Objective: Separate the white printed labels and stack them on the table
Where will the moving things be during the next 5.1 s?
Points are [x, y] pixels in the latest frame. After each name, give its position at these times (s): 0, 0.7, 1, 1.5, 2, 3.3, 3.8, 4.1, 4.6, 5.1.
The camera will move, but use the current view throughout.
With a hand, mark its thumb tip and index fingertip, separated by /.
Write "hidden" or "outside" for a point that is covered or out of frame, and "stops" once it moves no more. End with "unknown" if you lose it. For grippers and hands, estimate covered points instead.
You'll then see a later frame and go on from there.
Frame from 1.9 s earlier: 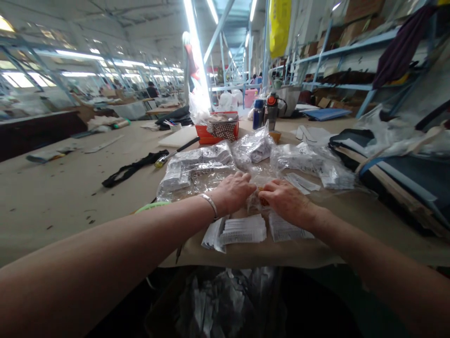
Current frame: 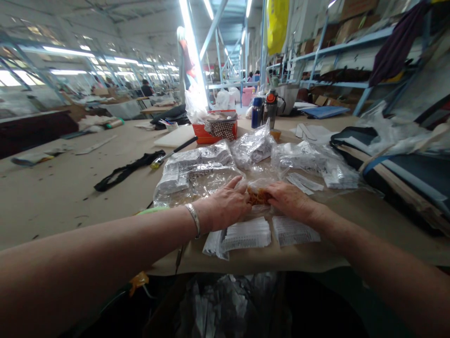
clear plastic bag with orange contents: [258, 195] [255, 190] [257, 197] [254, 196] [257, 187] [256, 195] [253, 199] [243, 203] stops
left hand: [246, 209]/[244, 212] [241, 210]/[242, 213] [242, 211]/[243, 212] [242, 209]/[244, 212] [245, 206]/[248, 210] [243, 208]/[243, 211] [213, 217]/[211, 217] unknown
right hand: [269, 198]/[263, 197] [247, 198]/[246, 199] [257, 185]/[253, 188] [263, 199]/[257, 202] [248, 199]/[244, 203] [265, 194]/[259, 198] [267, 192]/[265, 196] [231, 221]/[229, 222] [208, 233]/[204, 226] [232, 266]/[224, 257]

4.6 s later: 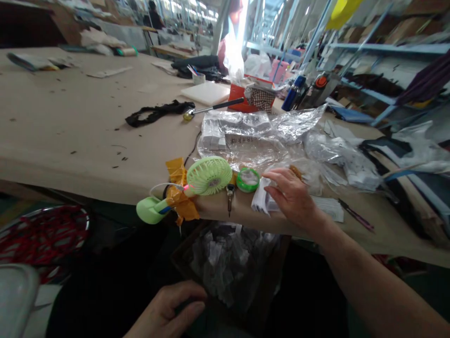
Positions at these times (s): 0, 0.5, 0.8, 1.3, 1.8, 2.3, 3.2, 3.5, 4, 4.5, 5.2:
white printed label: hidden hidden [268, 213] [264, 231] [256, 249] [255, 250] [257, 262] [260, 258] [258, 263] [260, 260] [247, 263]
white printed label: hidden hidden hidden hidden hidden [283, 218] [263, 266] [264, 263] hidden hidden hidden
white printed label: hidden hidden hidden hidden hidden hidden hidden hidden hidden [288, 249] [252, 259]
left hand: [204, 302]/[211, 306] [234, 291]/[237, 299] [237, 285]/[241, 293] [268, 226]/[271, 233] [266, 236]/[266, 238] [262, 236]/[267, 240] [271, 245]/[277, 247] [273, 243]/[276, 245] [271, 247]/[271, 253] [270, 243]/[273, 249] [258, 242]/[257, 247]
right hand: [266, 189]/[261, 183] [273, 221]/[269, 212] [273, 218]/[268, 219] [263, 242]/[262, 248] [282, 221]/[282, 207] [292, 222]/[288, 219] [267, 257]/[260, 262] [269, 257]/[259, 259] [318, 229]/[319, 215] [295, 256]/[289, 254] [253, 273]/[247, 274]

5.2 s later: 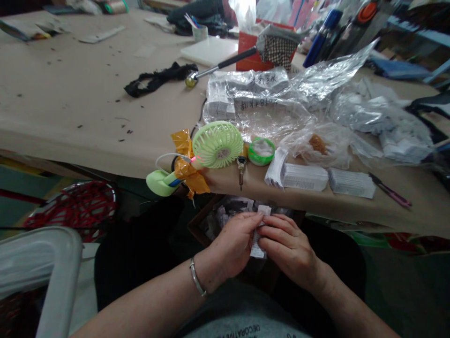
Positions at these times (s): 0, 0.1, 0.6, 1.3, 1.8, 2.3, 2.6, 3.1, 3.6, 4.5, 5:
white printed label: [259, 235] [259, 234] [264, 247] [263, 248] [263, 252] [257, 246] [255, 246] [253, 248] [251, 277] [250, 278] [250, 241]
left hand: [272, 215]/[270, 220] [274, 216]/[274, 221] [277, 227]/[282, 242] [279, 231]/[279, 245] [279, 238]/[280, 251] [271, 234]/[273, 243] [271, 231]/[272, 239] [270, 235]/[272, 243] [266, 258]/[270, 269] [263, 255]/[267, 269] [256, 225]/[261, 230]
right hand: [265, 244]/[258, 244] [266, 245]/[258, 244] [281, 243]/[265, 218] [277, 240]/[259, 219] [273, 246]/[264, 229] [268, 232]/[261, 218] [266, 232]/[258, 218] [264, 232]/[255, 221] [259, 257]/[250, 245] [260, 259]/[252, 243] [261, 229]/[260, 223]

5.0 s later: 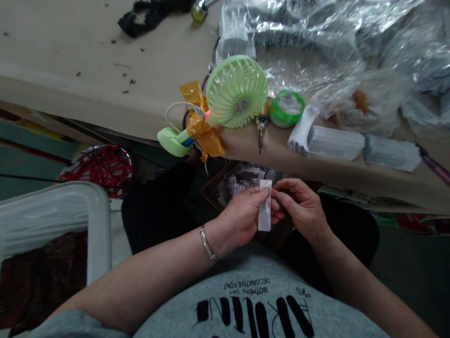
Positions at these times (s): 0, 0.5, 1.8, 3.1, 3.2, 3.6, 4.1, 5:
white printed label: [264, 207] [269, 216] [266, 220] [262, 219] [266, 201] [261, 187] [257, 170] [257, 163]
left hand: [271, 192]/[277, 197] [283, 197]/[285, 209] [282, 204]/[285, 216] [275, 200]/[276, 217] [273, 199]/[274, 218] [266, 189]/[270, 201] [253, 167]/[257, 175] [254, 158]/[257, 167]
right hand: [277, 195]/[276, 190] [279, 200]/[273, 182] [278, 206]/[271, 192] [271, 196]/[270, 201] [270, 196]/[270, 201] [267, 184]/[266, 191] [264, 165]/[262, 171] [265, 156]/[262, 161]

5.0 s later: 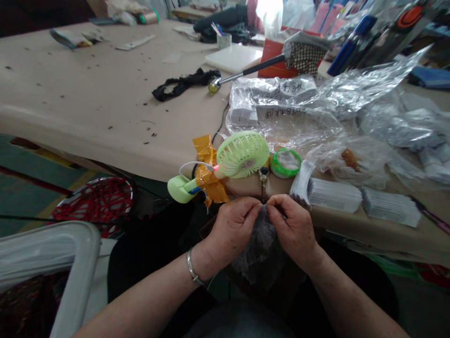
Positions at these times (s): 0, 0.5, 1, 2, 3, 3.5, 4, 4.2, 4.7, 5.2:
white printed label: hidden hidden hidden [295, 232] [299, 254] [296, 251] [295, 250] [299, 251] [291, 249] [294, 251]
white printed label: hidden hidden hidden hidden [306, 262] [304, 251] [302, 253] [305, 255] hidden hidden
white printed label: hidden hidden hidden hidden hidden hidden [379, 220] [373, 230] [299, 247] hidden
left hand: [259, 207]/[263, 215] [259, 214]/[263, 222] [255, 231]/[259, 227] [310, 218]/[311, 224] [320, 238]/[326, 244] [316, 236]/[320, 243] [312, 235]/[316, 241] [313, 234]/[319, 242] [311, 236]/[309, 238] [312, 235]/[315, 245]
right hand: [270, 205]/[268, 210] [271, 216]/[269, 209] [311, 212]/[309, 201] [321, 232]/[321, 217] [309, 255]/[304, 261] [355, 239]/[352, 226] [387, 231]/[381, 223] [370, 245]/[369, 240] [297, 258]/[289, 261] [312, 263]/[315, 253]

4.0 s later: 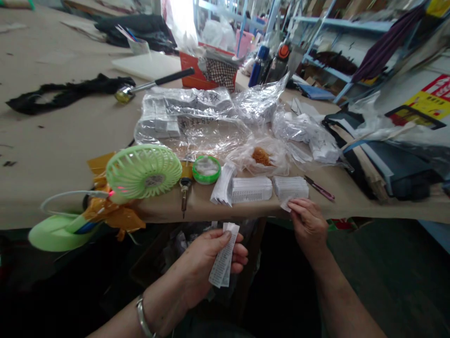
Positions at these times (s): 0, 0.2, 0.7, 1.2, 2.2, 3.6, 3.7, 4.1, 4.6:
white printed label: [222, 255] [226, 255] [216, 257] [217, 258] [211, 275] [185, 236] [185, 233] [184, 231] [185, 227]
white printed label: [286, 203] [275, 214] [223, 252] hidden hidden hidden hidden hidden hidden
left hand: [236, 234]/[241, 239] [237, 233]/[243, 239] [231, 237]/[230, 240] [232, 236]/[236, 244] [230, 251]/[230, 263] [185, 237]/[193, 240] [182, 233]/[190, 237] [179, 229]/[186, 237] [179, 225]/[186, 234]
right hand: [292, 210]/[287, 204] [277, 227]/[272, 224] [224, 263]/[215, 270] [233, 263]/[233, 253] [226, 253]/[218, 231] [188, 234]/[189, 238] [187, 232]/[189, 237] [187, 227]/[188, 232] [188, 223]/[188, 227]

